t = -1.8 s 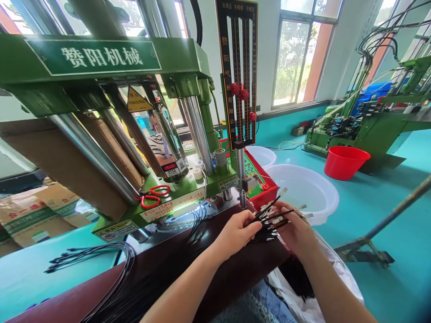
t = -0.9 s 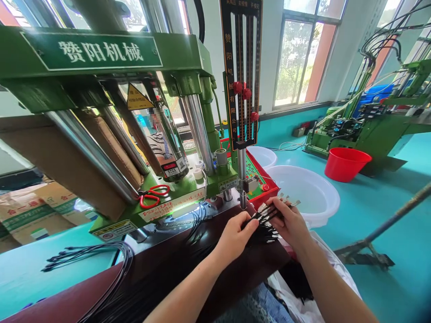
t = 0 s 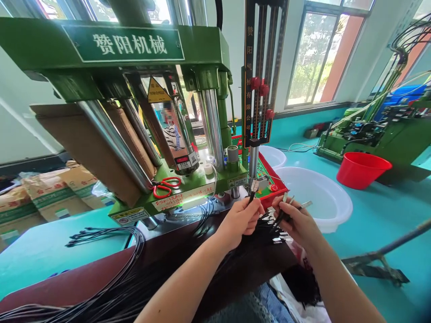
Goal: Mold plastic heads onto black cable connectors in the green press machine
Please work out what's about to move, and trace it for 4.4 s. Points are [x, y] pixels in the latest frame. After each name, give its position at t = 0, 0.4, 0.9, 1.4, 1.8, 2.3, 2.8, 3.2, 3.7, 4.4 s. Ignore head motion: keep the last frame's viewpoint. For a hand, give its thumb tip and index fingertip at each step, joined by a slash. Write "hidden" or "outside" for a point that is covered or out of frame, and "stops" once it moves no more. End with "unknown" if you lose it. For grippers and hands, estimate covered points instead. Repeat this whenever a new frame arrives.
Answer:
bunch of black cables with metal connectors: [259, 205] [284, 197] [280, 215] [257, 254] [211, 248] [210, 256] [230, 253] [236, 252] [224, 247] [231, 250]
slotted metal connector bar: hidden hidden hidden hidden hidden [226, 212] [239, 228] stops
left hand: [263, 197]/[262, 213] [286, 193]/[286, 203] [290, 216]/[288, 223] [266, 248]/[271, 260] [215, 236]/[221, 243] [214, 246]/[219, 250] [240, 250]/[237, 253] [243, 251]/[244, 251] [230, 238]/[233, 245] [240, 247]/[238, 253]
right hand: [281, 203]/[276, 205] [287, 203]/[286, 203] [289, 196]/[287, 195] [250, 235]/[239, 225] [217, 212]/[214, 207] [235, 220]/[234, 218] [249, 237]/[243, 233] [250, 240]/[245, 232] stops

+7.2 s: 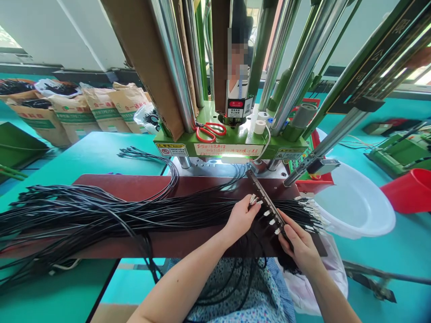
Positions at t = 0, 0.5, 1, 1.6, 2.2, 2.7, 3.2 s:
left hand: [259, 204]/[255, 209] [261, 205]/[255, 210] [255, 192]/[251, 200] [256, 196]/[249, 203] [251, 189]/[247, 200] [250, 190]/[245, 203] [251, 190]/[249, 202]

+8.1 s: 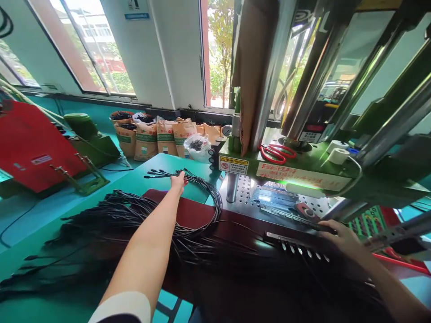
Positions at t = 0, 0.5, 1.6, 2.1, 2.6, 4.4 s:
bunch of black cables with metal connectors: [296, 258] [302, 262] [306, 242] [284, 214] [283, 218] [285, 222]
slotted metal connector bar: [294, 242] [297, 245] [298, 200] hidden hidden hidden
bunch of black cables with molded heads: [183, 176] [196, 180] stops
left hand: [186, 171]/[184, 175] [233, 205]/[233, 207] [311, 236]/[314, 240] [283, 201]/[286, 204] [272, 199]/[271, 197] [278, 193]/[277, 191]
right hand: [321, 231]/[318, 226] [339, 249]/[321, 239] [297, 192]/[299, 190] unknown

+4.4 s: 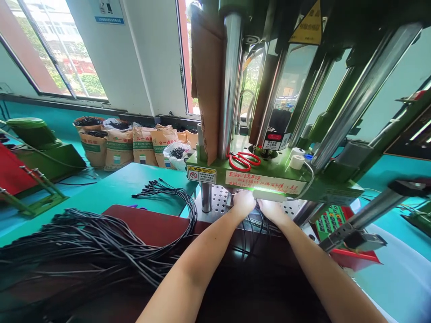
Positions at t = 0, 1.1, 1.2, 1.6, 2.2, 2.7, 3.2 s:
left hand: [252, 198]/[252, 197] [251, 196]/[250, 196] [252, 196]/[250, 195] [254, 202]/[251, 197] [239, 198]/[245, 194] [241, 198]/[245, 193] [242, 202]/[243, 202]
right hand: [260, 198]/[255, 196] [250, 196]/[251, 192] [252, 196]/[252, 193] [255, 202]/[255, 199] [263, 199]/[260, 199] [261, 196]/[257, 193] [259, 214]/[255, 209]

